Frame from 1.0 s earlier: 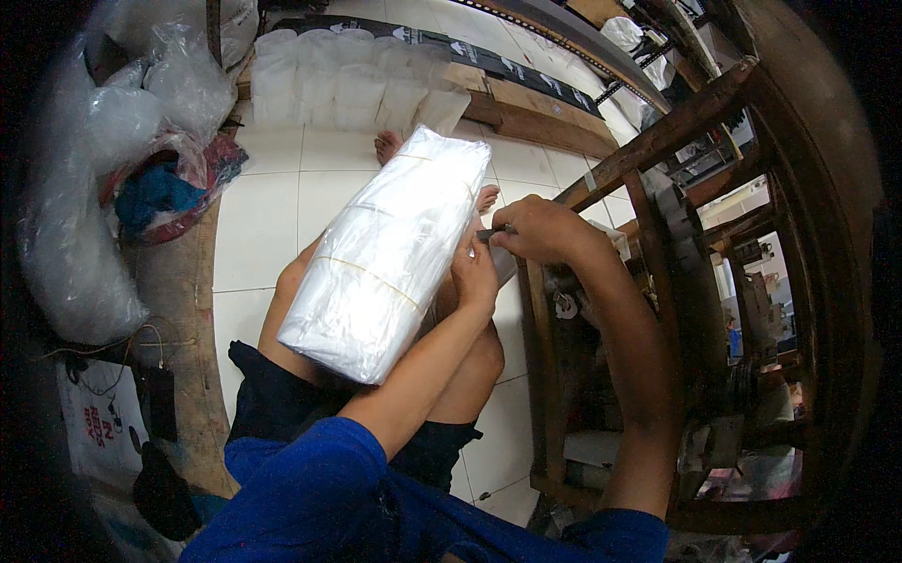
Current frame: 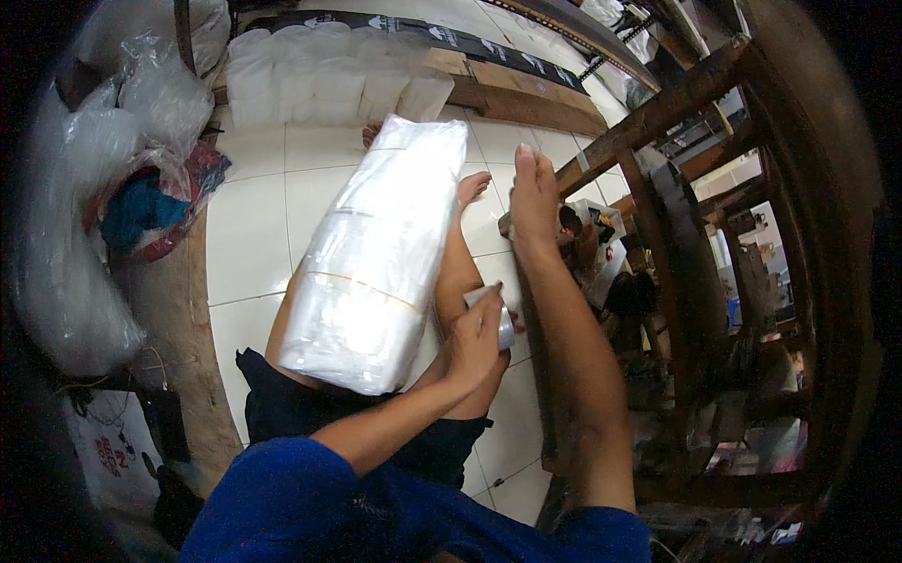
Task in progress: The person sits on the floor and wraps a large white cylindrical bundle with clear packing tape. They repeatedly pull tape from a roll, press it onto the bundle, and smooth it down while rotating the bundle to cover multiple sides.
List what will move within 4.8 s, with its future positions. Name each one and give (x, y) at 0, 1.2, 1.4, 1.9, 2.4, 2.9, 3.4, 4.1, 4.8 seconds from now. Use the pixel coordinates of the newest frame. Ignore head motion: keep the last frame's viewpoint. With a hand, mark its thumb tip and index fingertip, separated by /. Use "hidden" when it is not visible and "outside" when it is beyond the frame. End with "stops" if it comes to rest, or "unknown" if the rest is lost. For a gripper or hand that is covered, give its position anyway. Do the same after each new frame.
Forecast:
large white plastic-wrapped bundle: (378, 256) (378, 256) (378, 256) (378, 256) (444, 272) (458, 265) (487, 298) (481, 278) (468, 267)
roll of clear packing tape: (490, 317) (304, 420) (281, 341) (289, 304) (286, 285) (359, 239) (386, 321) (346, 324) (348, 313)
left hand: (495, 302)/(502, 291) (262, 438)/(308, 420) (231, 334)/(274, 303) (255, 270)/(280, 252) (266, 253)/(286, 238) (411, 258)/(416, 238) (408, 337)/(418, 324) (363, 303)/(372, 308) (367, 301)/(376, 300)
right hand: (526, 150)/(520, 158) (572, 303)/(588, 295) (572, 318)/(586, 306) (585, 213)/(602, 182) (468, 208)/(484, 169) (537, 310)/(512, 284) (553, 329)/(526, 318) (545, 297)/(522, 290) (547, 262)/(527, 256)

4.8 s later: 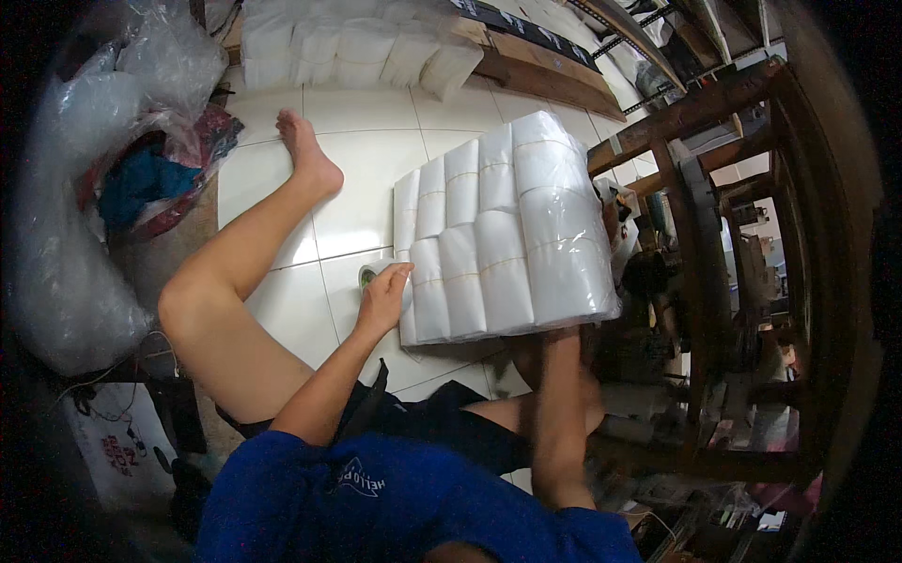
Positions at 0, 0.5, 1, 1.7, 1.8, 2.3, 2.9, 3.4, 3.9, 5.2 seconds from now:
large white plastic-wrapped bundle: (502, 236) (501, 240) (474, 233) (468, 254) (469, 260) (459, 255) (463, 176) (469, 154) (518, 170) (518, 170)
roll of clear packing tape: (382, 281) (384, 303) (346, 283) (332, 274) (334, 272) (340, 248) (347, 169) (328, 204) (440, 258) (481, 305)
left hand: (403, 269)/(410, 267) (393, 275)/(405, 281) (358, 257)/(367, 257) (337, 244)/(344, 245) (339, 242)/(346, 245) (355, 224)/(362, 226) (358, 140)/(367, 151) (335, 168)/(348, 170) (461, 255)/(472, 229) (481, 279)/(507, 246)
right hand: (587, 237)/(562, 229) (595, 243)/(606, 217) (578, 238)/(580, 226) (562, 288)/(564, 273) (553, 311)/(558, 301) (497, 344)/(494, 339) (473, 217)/(476, 228) (480, 210)/(476, 223) (433, 290)/(458, 217) (475, 295)/(475, 277)

